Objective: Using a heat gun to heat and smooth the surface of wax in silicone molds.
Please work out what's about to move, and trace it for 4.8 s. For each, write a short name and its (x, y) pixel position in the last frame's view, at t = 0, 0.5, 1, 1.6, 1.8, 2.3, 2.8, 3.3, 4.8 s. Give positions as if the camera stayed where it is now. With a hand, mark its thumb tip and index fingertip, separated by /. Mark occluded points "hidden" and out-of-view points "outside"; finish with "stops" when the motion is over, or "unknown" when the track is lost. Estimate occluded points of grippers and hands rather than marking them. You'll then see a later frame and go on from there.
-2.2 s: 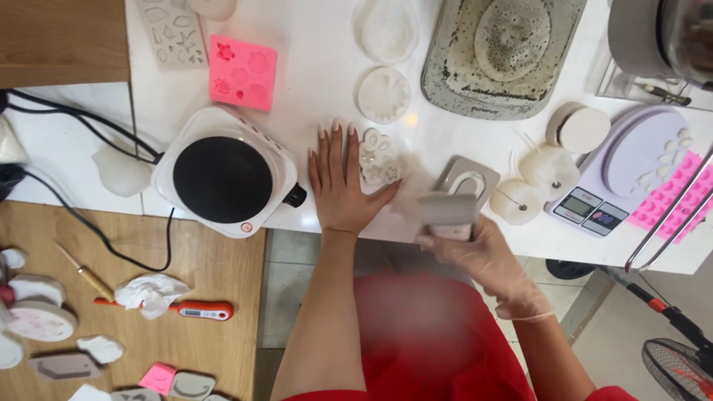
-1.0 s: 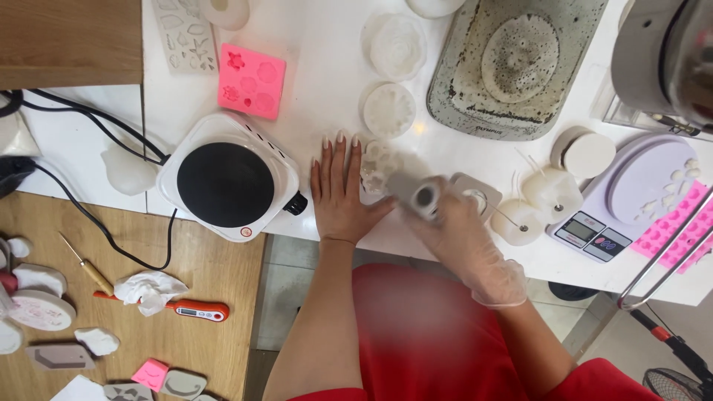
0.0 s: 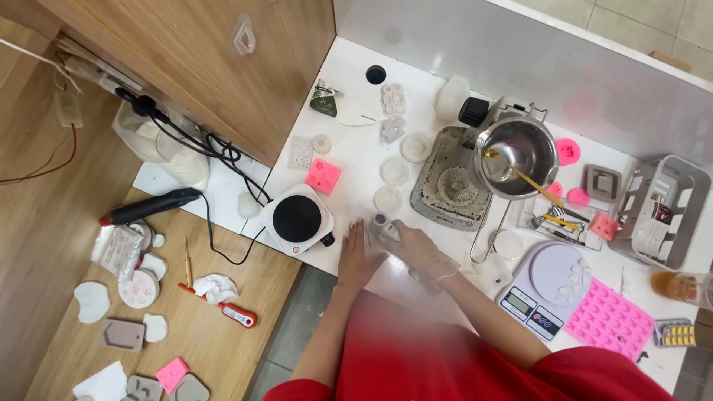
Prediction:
small gray and white heat gun: (383, 225) (399, 215) (380, 230) (393, 205) (379, 225) (379, 223) (386, 222) (393, 216) (438, 220)
left hand: (387, 255)/(362, 219) (378, 248)/(360, 220) (377, 249)/(361, 222) (376, 251)/(362, 221) (376, 251)/(363, 221) (377, 247)/(361, 220) (378, 244)/(360, 218) (383, 243)/(364, 216) (410, 244)/(402, 219)
right hand: (383, 237)/(391, 227) (387, 231)/(398, 222) (380, 239)/(391, 227) (382, 223)/(398, 210) (374, 239)/(384, 224) (371, 238)/(383, 224) (382, 234)/(391, 221) (395, 232)/(402, 219) (430, 239)/(438, 230)

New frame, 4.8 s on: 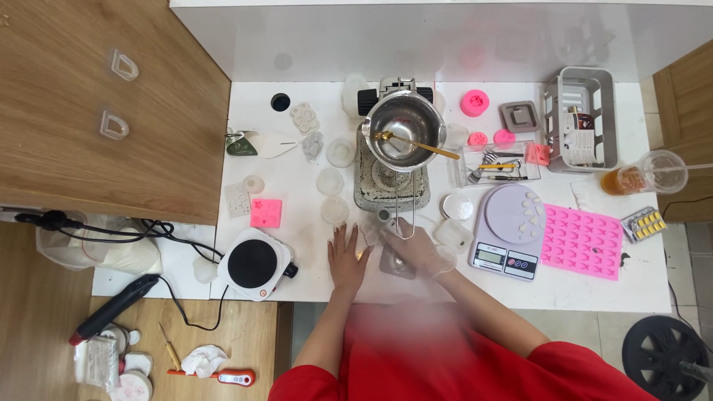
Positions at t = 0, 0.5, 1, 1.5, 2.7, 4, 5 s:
small gray and white heat gun: (385, 218) (383, 216) (380, 226) (382, 227) (359, 260) (320, 257) (341, 248)
left hand: (371, 247)/(357, 226) (368, 249)/(356, 225) (367, 249)/(355, 225) (374, 250)/(358, 226) (347, 264)/(337, 236) (324, 264)/(323, 234) (325, 267)/(316, 231)
right hand: (380, 239)/(390, 227) (377, 235)/(388, 224) (377, 244)/(390, 232) (379, 242)/(397, 231) (358, 275)/(365, 257) (313, 269)/(332, 255) (333, 259)/(348, 247)

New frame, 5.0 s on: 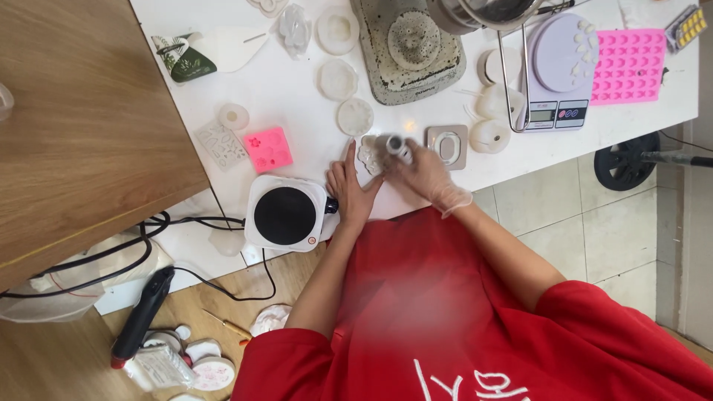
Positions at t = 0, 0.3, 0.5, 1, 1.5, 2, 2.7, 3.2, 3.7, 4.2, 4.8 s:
small gray and white heat gun: (394, 147) (390, 161) (409, 137) (403, 136) (411, 142) (408, 156) (399, 153) (415, 135) (387, 157) (409, 130) (411, 136)
left hand: (382, 178)/(353, 144) (383, 178)/(354, 155) (383, 178)/(358, 161) (380, 176)/(355, 154) (387, 174)/(357, 145) (384, 164)/(368, 140) stops
right hand: (392, 164)/(400, 142) (392, 176)/(397, 155) (400, 161)/(408, 143) (393, 149)/(404, 155) (396, 153)/(403, 160) (402, 174)/(410, 166) (399, 170)/(407, 154) (399, 157)/(410, 147) (391, 172)/(400, 156) (394, 153)/(410, 135) (399, 162)/(406, 154)

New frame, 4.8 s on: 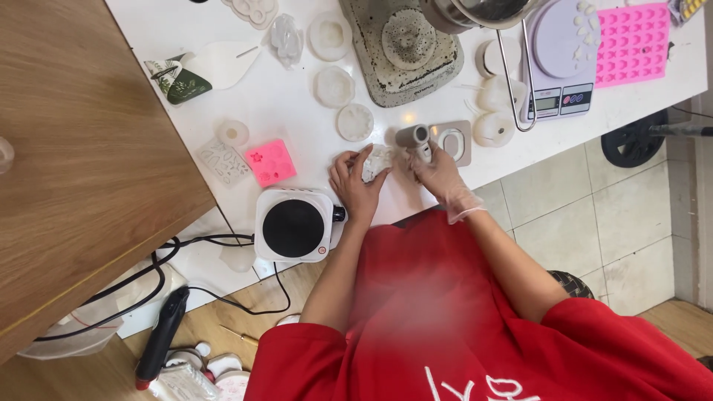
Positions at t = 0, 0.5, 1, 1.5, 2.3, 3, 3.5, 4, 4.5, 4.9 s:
small gray and white heat gun: (414, 138) (406, 141) (426, 141) (409, 157) (401, 175) (407, 160) (394, 184) (427, 149) (418, 142) (403, 157)
left hand: (391, 171)/(372, 147) (390, 169)/(369, 144) (389, 169)/(366, 148) (387, 172)/(368, 151) (386, 169)/(365, 149) (386, 164)/(366, 144) (377, 162)/(362, 145) (395, 158)/(368, 146) (396, 162)/(369, 150) (397, 164)/(370, 151)
right hand: (404, 166)/(411, 156) (400, 163)/(413, 146) (415, 159)/(424, 159) (408, 180)/(412, 159) (407, 188)/(408, 165) (403, 182)/(408, 160) (403, 195)/(404, 174) (409, 165)/(418, 151) (399, 157)/(417, 140) (399, 166)/(410, 157)

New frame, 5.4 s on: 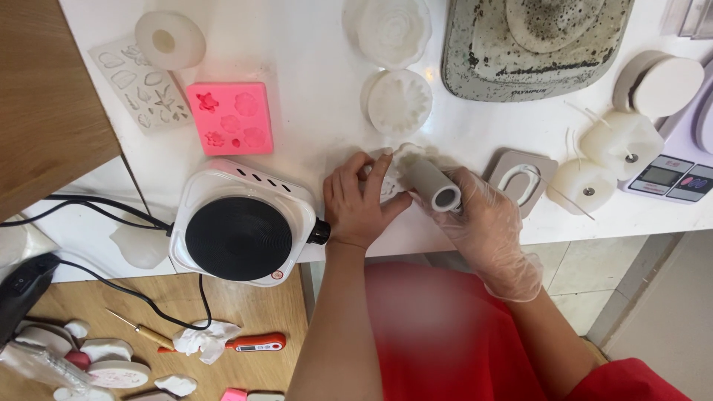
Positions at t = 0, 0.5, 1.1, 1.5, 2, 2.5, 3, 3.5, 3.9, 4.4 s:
small gray and white heat gun: (433, 185) (448, 182) (421, 204) (427, 184) (456, 177) (424, 207) (415, 180) (453, 185) (405, 209) (456, 173)
left hand: (418, 185)/(389, 154) (418, 185)/(387, 156) (407, 184)/(385, 155) (410, 182)/(383, 157) (418, 187)/(381, 157) (401, 183)/(384, 156) (404, 180)/(384, 155) (420, 188)/(384, 160) (381, 182)/(388, 158) (424, 187)/(384, 158)
right hand: (416, 194)/(445, 188) (429, 191)/(456, 185) (400, 216)/(427, 197) (404, 197)/(431, 179) (433, 192)/(458, 171) (412, 225)/(432, 195) (399, 196)/(424, 172) (438, 201)/(461, 176) (392, 229)/(414, 203) (433, 187)/(456, 171)

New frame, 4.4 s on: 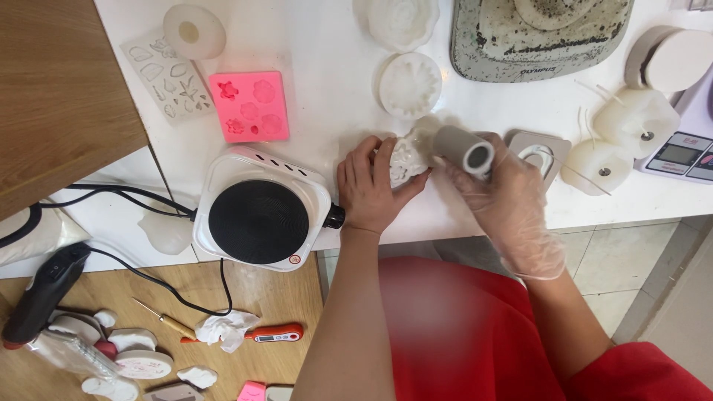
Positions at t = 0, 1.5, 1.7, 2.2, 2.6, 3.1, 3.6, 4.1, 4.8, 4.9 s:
small gray and white heat gun: (463, 150) (485, 148) (470, 157) (448, 170) (433, 173) (465, 158) (404, 202) (468, 153) (477, 157) (469, 158)
left hand: (432, 167)/(391, 139) (432, 166)/(392, 139) (429, 166)/(391, 139) (417, 167)/(392, 140) (408, 169)/(394, 137) (428, 167)/(392, 139) (397, 160)/(398, 136) (431, 165)/(393, 138) stops
right hand: (441, 165)/(464, 149) (458, 158)/(484, 144) (441, 166)/(472, 148) (428, 179)/(454, 164) (415, 184)/(441, 168) (445, 168)/(474, 156) (392, 208)/(412, 193) (444, 162)/(470, 151) (456, 166)/(483, 157) (447, 170)/(474, 158)

